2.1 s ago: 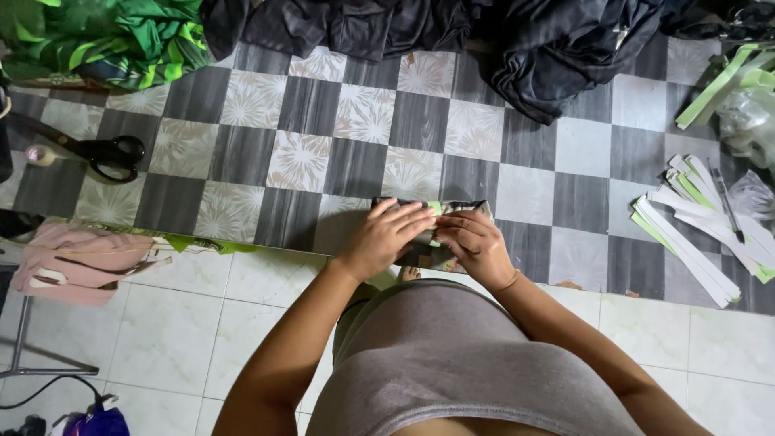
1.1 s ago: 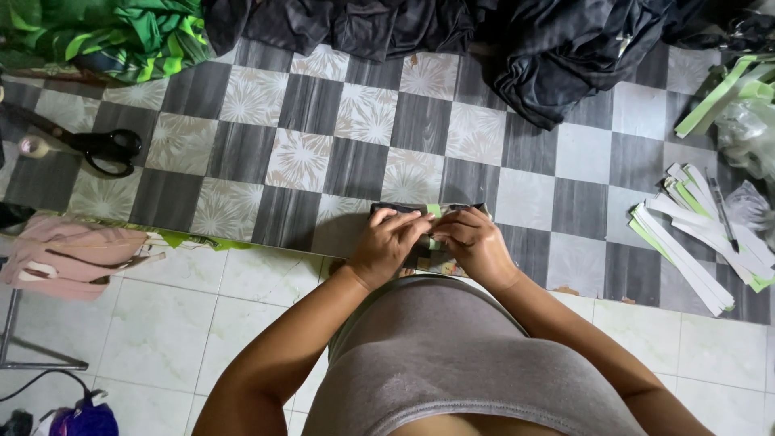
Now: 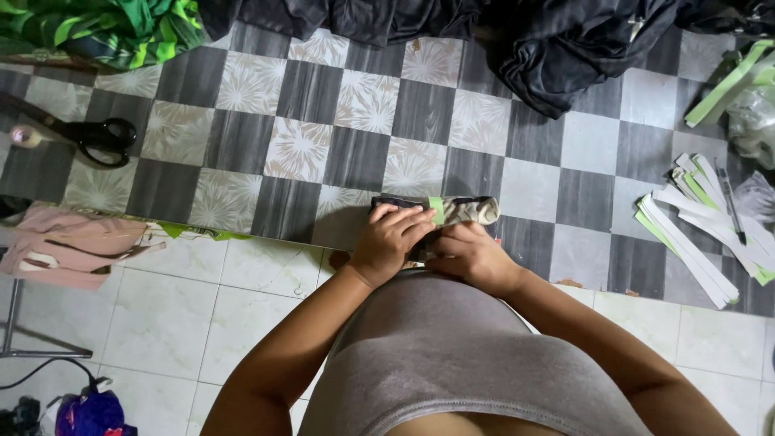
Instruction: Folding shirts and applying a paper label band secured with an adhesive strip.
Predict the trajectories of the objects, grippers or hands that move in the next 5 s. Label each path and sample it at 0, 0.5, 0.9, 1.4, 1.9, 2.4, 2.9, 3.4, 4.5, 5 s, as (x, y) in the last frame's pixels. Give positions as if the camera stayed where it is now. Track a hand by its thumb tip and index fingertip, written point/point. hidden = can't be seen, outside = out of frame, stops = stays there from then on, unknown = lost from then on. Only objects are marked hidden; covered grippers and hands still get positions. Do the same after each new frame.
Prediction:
rolled olive shirt bundle with green paper band: (434, 225) (434, 226) (434, 223) (433, 223) (435, 224) (434, 223) (435, 222) (436, 222) (327, 177) (269, 160)
left hand: (425, 229)/(436, 222) (427, 231)/(430, 228) (427, 228)/(430, 226) (426, 226)/(432, 223) (426, 229)/(433, 223) (426, 227)/(433, 223) (426, 230)/(438, 220) (412, 245)/(429, 234) (313, 210)/(327, 182) (260, 188)/(266, 161)
right hand: (427, 265)/(430, 264) (446, 230)/(439, 233) (441, 221)/(439, 219) (443, 227)/(445, 211) (446, 227)/(443, 218) (440, 224)/(442, 219) (440, 224)/(444, 219) (440, 224)/(444, 219) (393, 212)/(394, 214) (151, 266)/(156, 260)

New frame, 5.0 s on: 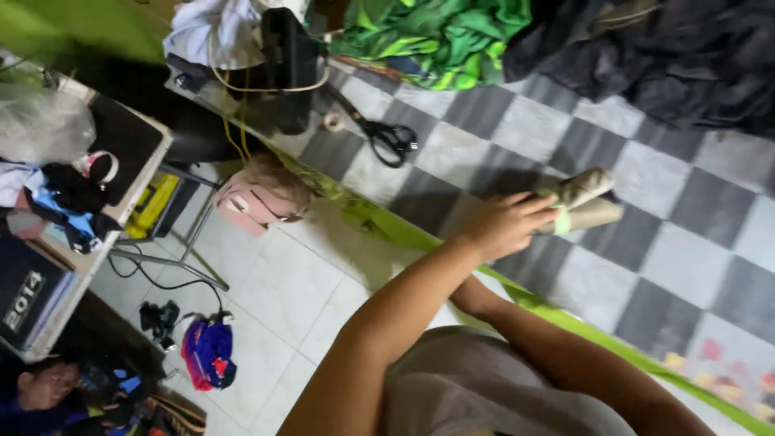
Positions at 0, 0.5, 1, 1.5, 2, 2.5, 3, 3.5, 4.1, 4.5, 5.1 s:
rolled olive shirt bundle with green paper band: (558, 212) (526, 215) (521, 217) (513, 211) (517, 211) (516, 211) (515, 212) (519, 215) (512, 211) (511, 206) (517, 213)
left hand: (530, 233)/(557, 213) (503, 229)/(528, 220) (502, 227)/(522, 223) (499, 232)/(514, 226) (494, 231)/(513, 222) (496, 235)/(513, 225) (495, 240)/(519, 229) (495, 231)/(521, 218) (499, 231)/(516, 227) (503, 229)/(518, 223) (501, 237)/(521, 231)
right hand: (421, 271)/(416, 264) (338, 191)/(338, 203) (335, 253)/(340, 245) (542, 225)/(533, 246) (524, 217)/(526, 230) (522, 218)/(532, 235) (524, 217)/(533, 246) (528, 222)/(515, 259) (446, 292)/(442, 287) (352, 217)/(355, 218) (329, 203)/(326, 206)

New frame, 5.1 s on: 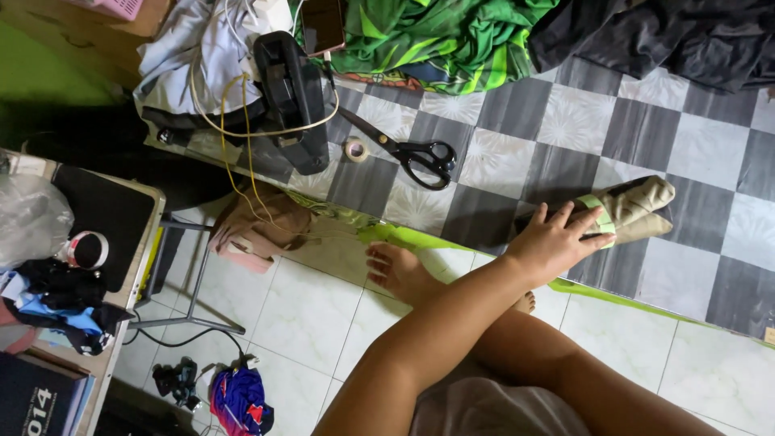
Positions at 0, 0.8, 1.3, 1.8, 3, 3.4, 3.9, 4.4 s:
rolled olive shirt bundle with green paper band: (596, 218) (602, 223) (602, 220) (598, 218) (601, 220) (604, 217) (626, 223) outside
left hand: (582, 246)/(607, 237) (588, 247)/(608, 243) (570, 255)/(618, 247) (570, 261)/(612, 245) (588, 251)/(619, 246) (579, 242)/(605, 221) (618, 253)/(596, 208) outside
right hand: (376, 244)/(371, 247) (395, 273)/(400, 264) (630, 235)/(627, 242) (600, 226)/(609, 236) (605, 236)/(608, 249) (605, 240)/(608, 251) (640, 271)/(645, 257) outside

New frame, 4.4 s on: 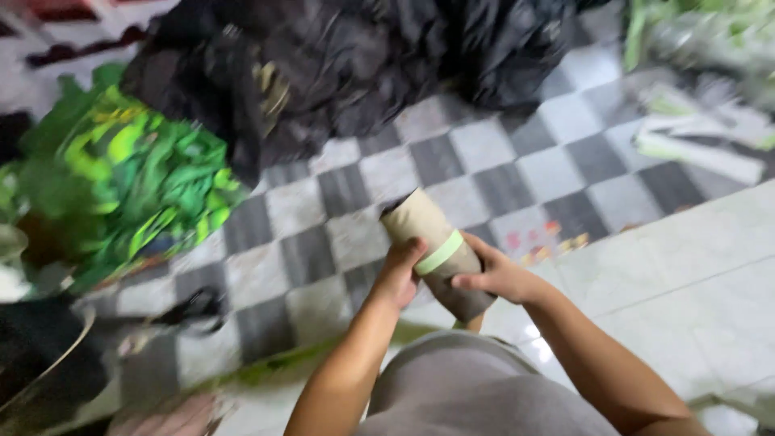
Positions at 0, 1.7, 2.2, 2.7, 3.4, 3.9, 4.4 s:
rolled olive shirt bundle with green paper band: (438, 253) outside stops
black polo shirt with white and yellow print: (515, 42) (515, 42) (515, 42) (498, 32) (522, 113) (474, 162) (482, 153)
right hand: (450, 288)/(447, 234) outside outside (548, 9)/(556, 2) (609, 173)/(593, 182) (550, 131)/(556, 118) (553, 151)/(552, 144)

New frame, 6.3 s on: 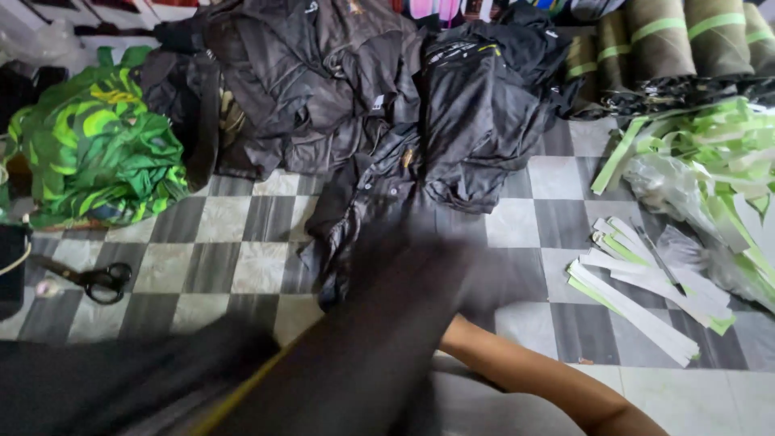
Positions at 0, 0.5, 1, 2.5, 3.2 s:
black polo shirt with white and yellow print: (327, 363) (262, 314) (121, 206) (321, 196) (394, 253)
dark polo shirt with orange crest: (369, 212) (406, 158) (447, 109) stops
right hand: (391, 304)/(385, 264) (450, 121)/(449, 121) (307, 336)/(284, 220) (659, 248)/(623, 220) (466, 285)/(459, 270)

